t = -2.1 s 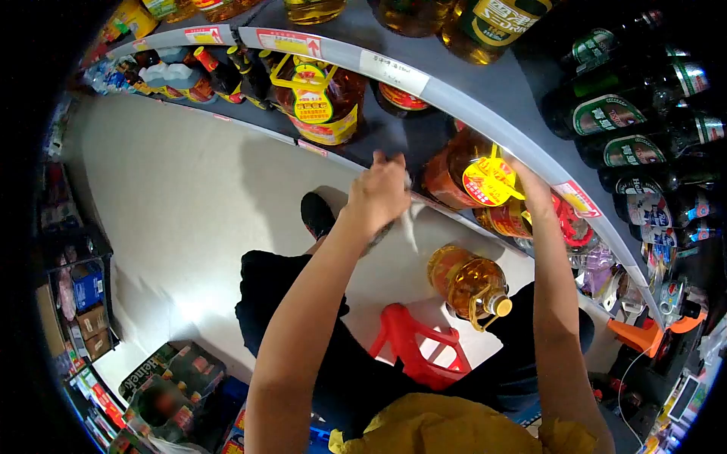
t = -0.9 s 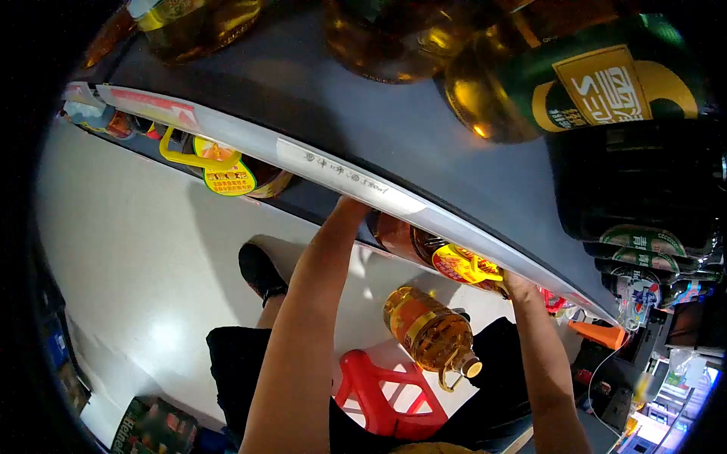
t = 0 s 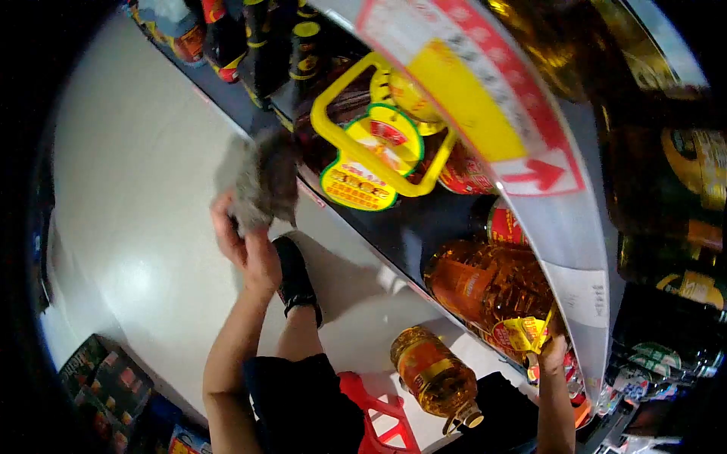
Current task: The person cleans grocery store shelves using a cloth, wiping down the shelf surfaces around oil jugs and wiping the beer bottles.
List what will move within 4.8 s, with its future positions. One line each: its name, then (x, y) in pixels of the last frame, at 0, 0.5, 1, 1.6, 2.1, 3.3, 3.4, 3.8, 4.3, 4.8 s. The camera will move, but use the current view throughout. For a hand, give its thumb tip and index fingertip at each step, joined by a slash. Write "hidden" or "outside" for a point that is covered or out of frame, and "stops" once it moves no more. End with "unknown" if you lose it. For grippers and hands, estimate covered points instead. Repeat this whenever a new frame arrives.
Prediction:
grey cleaning cloth: (264, 179) (282, 116) (336, 108) (426, 104) (425, 118) (375, 144) (393, 132) (425, 116) (352, 119) (357, 89)
dark oil jug with yellow label and green-edged tag: (369, 131) (369, 131) (406, 168) (429, 187) (441, 224) (441, 207) stops
oil jug with orange label and red-yellow tag: (491, 293) (491, 291) (492, 291) (497, 299) (501, 309) (500, 312) (501, 313) stops
left hand: (254, 220)/(237, 190) (294, 160)/(276, 133) (343, 132)/(339, 115) (417, 111)/(433, 112) (494, 200)/(520, 166) (350, 175)/(362, 158) (370, 159)/(385, 150) (407, 140)/(419, 127) (370, 139)/(375, 123) (373, 105)/(360, 89)

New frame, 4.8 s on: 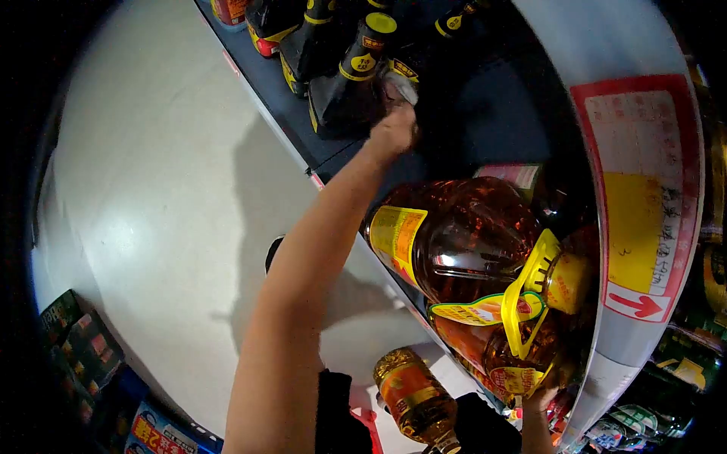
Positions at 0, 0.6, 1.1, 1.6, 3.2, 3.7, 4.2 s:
grey cleaning cloth: (396, 91) (406, 129) (307, 121) (332, 100) (247, 64) (303, 132) (347, 155)
left hand: (411, 111)/(399, 91) (392, 155)/(402, 133) (335, 167)/(309, 123) (338, 146)/(355, 134) (263, 91)/(267, 73) (315, 158)/(325, 144) (386, 170)/(392, 154)

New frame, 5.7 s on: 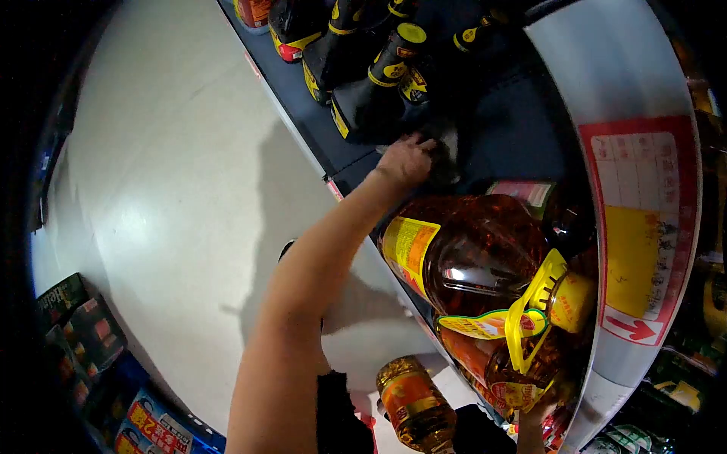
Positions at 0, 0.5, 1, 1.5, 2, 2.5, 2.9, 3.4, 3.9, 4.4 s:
grey cleaning cloth: (438, 150) (373, 210) (386, 322) (400, 305) (395, 301) (320, 287) (329, 265) (348, 222) (336, 267) outside
dark oil jug with yellow label and green-edged tag: (475, 255) (475, 255) (475, 255) (472, 253) (461, 221) (447, 204) (447, 204) (439, 190) (433, 206) (428, 219)
oil jug with orange label and red-yellow tag: hidden hidden (503, 364) (504, 366) (503, 346) (490, 321) (483, 310) (479, 298) (471, 310) (481, 316)
left hand: (426, 160)/(433, 152) (357, 205)/(370, 196) (420, 346)/(429, 321) (455, 327)/(457, 325) (449, 299)/(448, 282) (379, 306)/(388, 291) (338, 242)/(339, 205) (359, 224)/(358, 154) (342, 234)/(349, 169) outside

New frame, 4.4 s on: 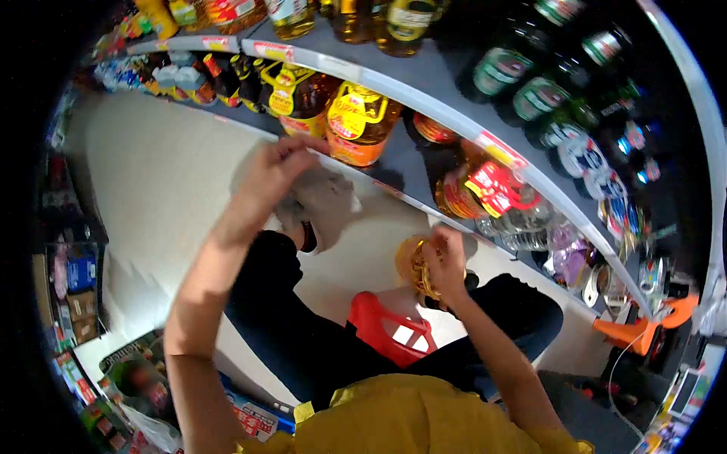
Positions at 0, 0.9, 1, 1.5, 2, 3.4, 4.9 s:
grey cleaning cloth: (316, 199) (409, 324) (407, 330) (416, 293) (416, 236) (425, 227) (346, 195)
golden oil jug with gold cap and handle: (423, 263) (416, 279) (412, 281) (428, 221) (422, 178) (421, 157) (427, 159)
red plastic stool: (390, 329) (390, 329) (390, 329) (390, 329) (390, 329) (390, 329) (375, 305)
left hand: (312, 156)/(325, 152) (393, 280)/(413, 286) (389, 286)/(413, 291) (387, 252)/(416, 251) (392, 200)/(419, 205) (422, 203)/(424, 195) (343, 188)/(355, 188)
right hand: (424, 246)/(435, 228) (424, 288)/(427, 295) (422, 290)/(426, 296) (425, 276)/(440, 280) (417, 199)/(429, 203) (425, 160)/(433, 157) (346, 307)/(354, 301)

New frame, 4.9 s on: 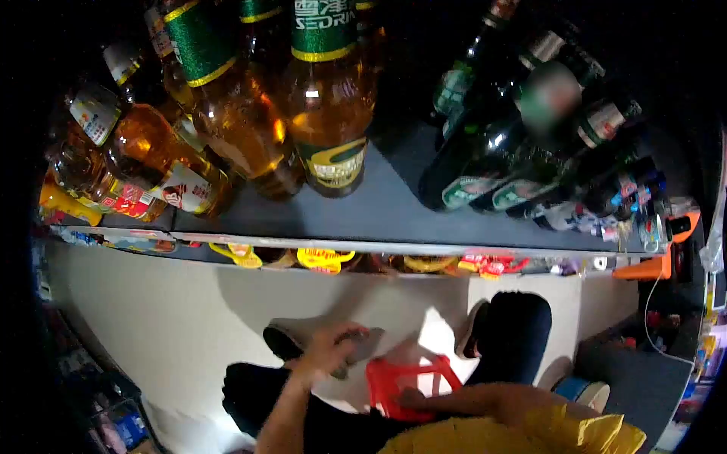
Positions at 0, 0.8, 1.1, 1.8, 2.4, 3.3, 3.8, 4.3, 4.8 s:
grey cleaning cloth: (357, 346) (394, 388) (466, 398) (583, 236) (645, 227) (560, 244) (484, 228) (454, 209) (379, 171)
red plastic stool: (413, 384) (384, 385) stops
left hand: (351, 343)/(361, 333) (391, 408)/(401, 376) (456, 432)/(482, 410) (376, 359)/(383, 343) (368, 360)/(376, 345) (380, 367)/(389, 349) (378, 369)/(387, 353) (379, 372)/(388, 359) (384, 370)/(389, 361)
right hand: (390, 394)/(394, 386) (417, 374)/(386, 361) (484, 370)/(459, 360) (554, 249)/(583, 237) (633, 220)/(658, 220) (526, 271)/(554, 258) (470, 260)/(478, 234) (449, 241)/(454, 224) (417, 157)/(439, 110)

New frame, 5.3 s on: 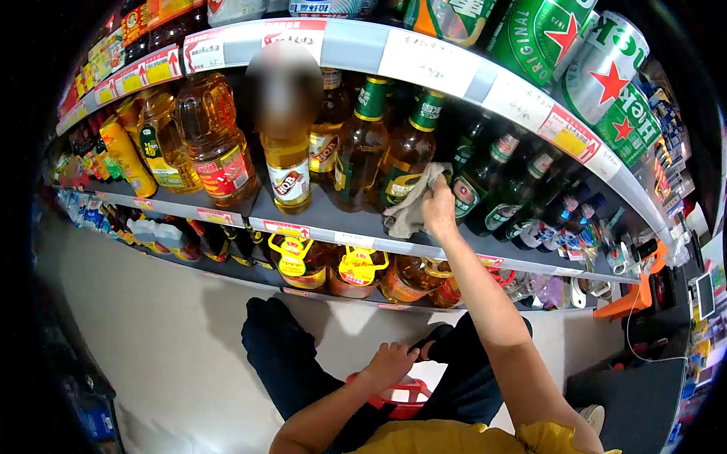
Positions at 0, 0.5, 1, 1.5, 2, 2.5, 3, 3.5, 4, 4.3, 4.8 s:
grey cleaning cloth: (413, 204) (411, 214) (432, 184) (428, 190) (424, 197) (419, 205) (424, 217) (483, 261) (456, 322) (465, 308) (506, 196)
left hand: (405, 365)/(415, 349) (408, 370)/(414, 354) (408, 367)/(416, 352) (417, 369)/(415, 349) (409, 366)/(418, 350) (404, 369)/(419, 353) (395, 366)/(406, 351) (418, 347)/(429, 333) (511, 174)/(495, 143) (487, 162)/(454, 133) (413, 155)/(406, 143)
right hand: (431, 190)/(432, 180) (434, 206)/(435, 197) (451, 123)/(448, 125) (427, 135)/(420, 133) (412, 176)/(409, 172) (419, 214)/(423, 208) (440, 235)/(434, 226) (505, 276)/(498, 258) (470, 314)/(457, 304) (482, 294)/(465, 288) (492, 205)/(495, 198)

